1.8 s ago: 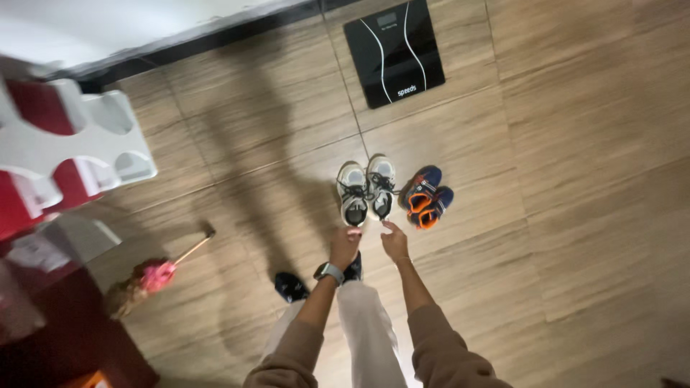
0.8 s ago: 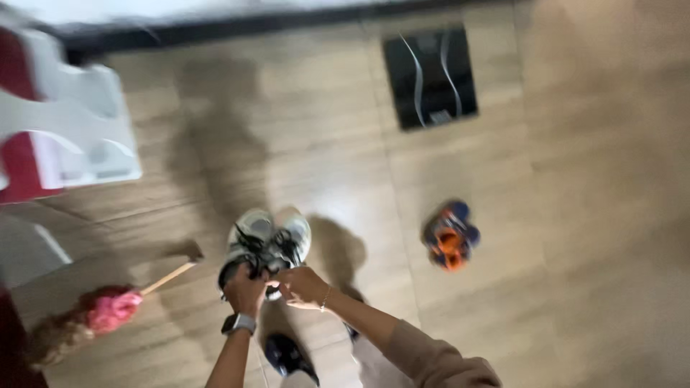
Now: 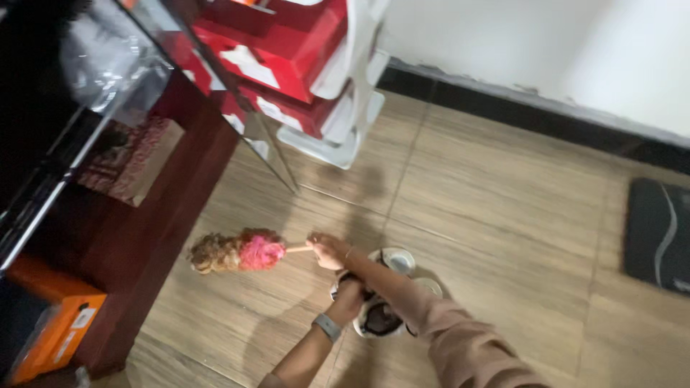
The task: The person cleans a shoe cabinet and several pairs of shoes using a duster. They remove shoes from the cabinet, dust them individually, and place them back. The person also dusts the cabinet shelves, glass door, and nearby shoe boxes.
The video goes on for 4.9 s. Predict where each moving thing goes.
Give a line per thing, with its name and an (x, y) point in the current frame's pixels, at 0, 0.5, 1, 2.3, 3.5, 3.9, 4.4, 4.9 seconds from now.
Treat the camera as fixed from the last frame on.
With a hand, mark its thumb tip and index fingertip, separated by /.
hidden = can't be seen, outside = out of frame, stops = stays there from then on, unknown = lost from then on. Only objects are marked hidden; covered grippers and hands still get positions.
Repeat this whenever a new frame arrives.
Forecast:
white sneaker with black laces: (377, 268) (411, 216) (612, 210) (185, 258) (146, 286) (159, 259) (148, 280) (123, 312)
brown and pink feather duster: (250, 251) (477, 203) outside (268, 267) (239, 186) (232, 302) (238, 199) (223, 235)
left hand: (367, 280)/(371, 267) (379, 206)/(399, 206) (567, 172)/(629, 194) (113, 306)/(169, 260) (130, 315)/(168, 262) (198, 291)/(203, 263) (186, 308)/(196, 270) (95, 339)/(153, 279)
right hand: (316, 256)/(311, 249) (516, 283)/(513, 270) outside (372, 248)/(364, 244) (328, 224)/(318, 221) (326, 260)/(310, 259) (330, 245)/(314, 234) (322, 255)/(311, 250)

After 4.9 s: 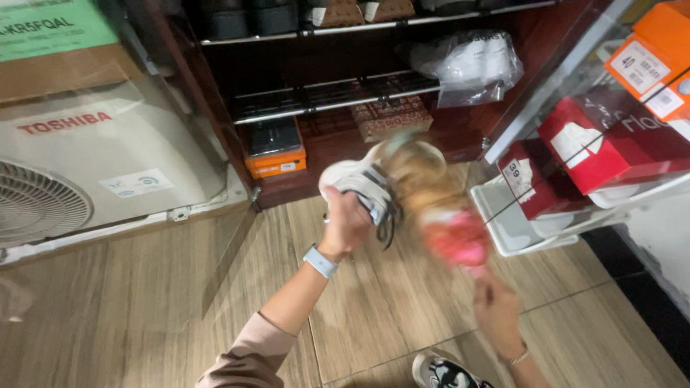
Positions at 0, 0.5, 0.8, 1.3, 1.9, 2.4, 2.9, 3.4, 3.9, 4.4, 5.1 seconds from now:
white sneaker with black laces: (364, 188) (352, 171) (324, 155) (381, 172) (379, 190) (404, 189) (407, 255) (419, 285) (410, 288) stops
white sneaker with black laces: (450, 372) (450, 372) (450, 372) (450, 372) (450, 372) (450, 372) (450, 372) (450, 372) (464, 381) (462, 385) (442, 234)
brown and pink feather duster: (437, 207) (402, 279) (445, 229) (395, 250) (428, 217) (399, 238) (435, 238) (467, 264) (490, 263) (492, 269) (422, 271)
left hand: (329, 185)/(373, 188) (314, 176)/(331, 173) (296, 175)/(306, 166) (347, 190)/(356, 188) (353, 202)/(373, 199) (366, 205)/(381, 205) (377, 228)/(402, 233) (426, 277)/(418, 266) (453, 380)/(451, 373) (465, 376)/(459, 379) (394, 255)/(400, 246)
right hand: (478, 284)/(473, 273) (434, 322)/(433, 310) (456, 295)/(456, 281) (452, 294)/(448, 281) (461, 284)/(458, 274) (467, 285)/(465, 279) (494, 312)/(496, 292) (507, 328)/(508, 306) (527, 335)/(529, 318) (530, 343)/(530, 331) (504, 332)/(501, 324)

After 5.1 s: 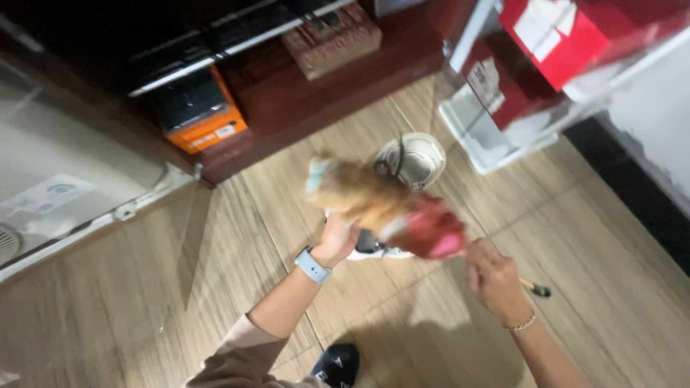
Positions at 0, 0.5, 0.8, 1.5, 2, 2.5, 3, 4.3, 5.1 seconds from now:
white sneaker with black laces: (401, 169) (355, 179) (345, 159) (333, 135) (360, 154) (339, 169) (351, 160) (353, 171) (404, 281)
brown and pink feather duster: (390, 212) (424, 160) (409, 166) (391, 218) (377, 199) (442, 146) (372, 216) (411, 157) (444, 210)
left hand: (358, 203)/(363, 192) (330, 177)/(344, 170) (317, 171)/(332, 162) (309, 169)/(320, 152) (332, 191)/(345, 189) (357, 205)/(352, 194) (359, 202)/(353, 196) (332, 175)/(344, 161) (394, 264)/(400, 262)
right hand: (483, 255)/(479, 248) (471, 239)/(469, 235) (452, 237)/(452, 228) (433, 265)/(429, 256) (459, 240)/(458, 226) (471, 238)/(467, 234) (460, 251)/(457, 243) (457, 230)/(455, 217) (473, 252)/(468, 246)

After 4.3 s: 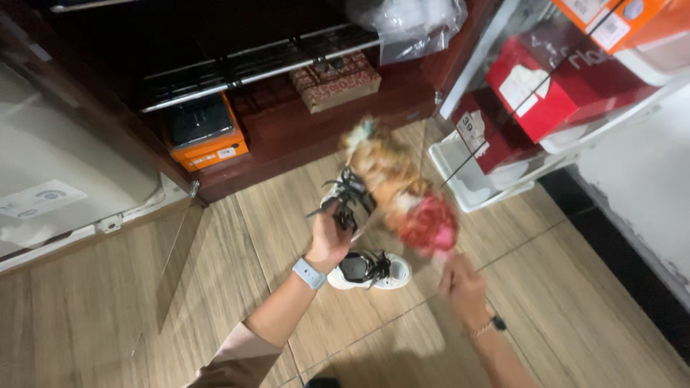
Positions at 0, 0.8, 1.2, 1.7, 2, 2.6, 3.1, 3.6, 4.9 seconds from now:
white sneaker with black laces: (370, 271) (370, 271) (370, 271) (371, 268) (351, 239) outside outside outside outside
white sneaker with black laces: (353, 200) (389, 315) (376, 306) (370, 313) (380, 268) outside outside outside outside
brown and pink feather duster: (404, 194) (432, 246) (421, 255) (415, 239) stops
left hand: (333, 202)/(345, 190) (382, 294)/(388, 293) (373, 293)/(373, 299) (351, 294)/(350, 273) (365, 266)/(353, 269) outside outside outside unknown
right hand: (445, 265)/(444, 252) (458, 290)/(454, 283) (441, 299)/(440, 291) (378, 340)/(384, 314) (367, 311)/(388, 273) outside unknown

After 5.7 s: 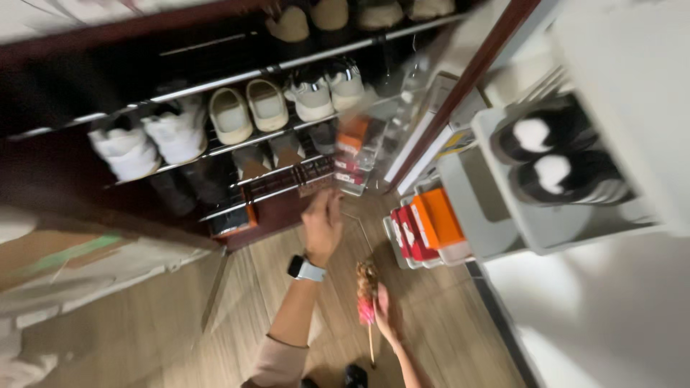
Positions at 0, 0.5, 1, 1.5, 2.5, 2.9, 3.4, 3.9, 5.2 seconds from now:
brown and pink feather duster: (367, 297) (380, 302) (387, 221) (343, 115) (475, 75) (428, 115) (350, 117) (382, 174) (404, 164)
glass cabinet door: (383, 129) (401, 114) (378, 90) (370, 72) (372, 73) (360, 74) (366, 66) (366, 99) (377, 118)
left hand: (339, 202)/(338, 184) (334, 121)/(337, 117) (320, 127)/(322, 124) (308, 136)/(311, 129) (308, 130)/(313, 127) (311, 134)/(317, 129) (308, 134)/(312, 128) (311, 133)/(319, 131) (321, 134)/(328, 129)
right hand: (376, 282)/(381, 265) (371, 282)/(373, 273) (384, 252)/(385, 244) (372, 163)/(370, 156) (408, 114)/(407, 108) (384, 151)/(389, 144) (341, 173)/(345, 166) (335, 190)/(338, 182) (365, 173)/(375, 167)

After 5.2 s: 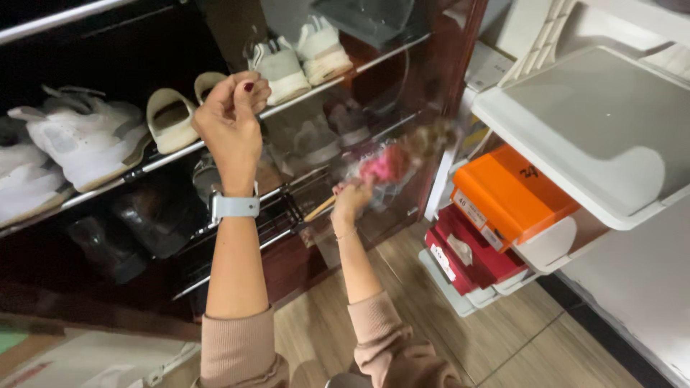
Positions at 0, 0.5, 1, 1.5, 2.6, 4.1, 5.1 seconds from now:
brown and pink feather duster: (397, 157) (344, 65) outside outside (306, 208) (413, 328) hidden
glass cabinet door: (345, 108) (344, 92) (331, 72) (334, 56) (302, 118) stops
left hand: (246, 85)/(256, 79) (244, 90)/(252, 86) (239, 99)/(254, 96) (234, 88)/(248, 88) (211, 275)/(212, 262) (431, 258)/(427, 238) outside
right hand: (353, 183)/(363, 173) (336, 152)/(337, 141) (365, 20)/(358, 26) (348, 47)/(342, 44) (356, 231)/(351, 229) (458, 359)/(446, 340) unknown

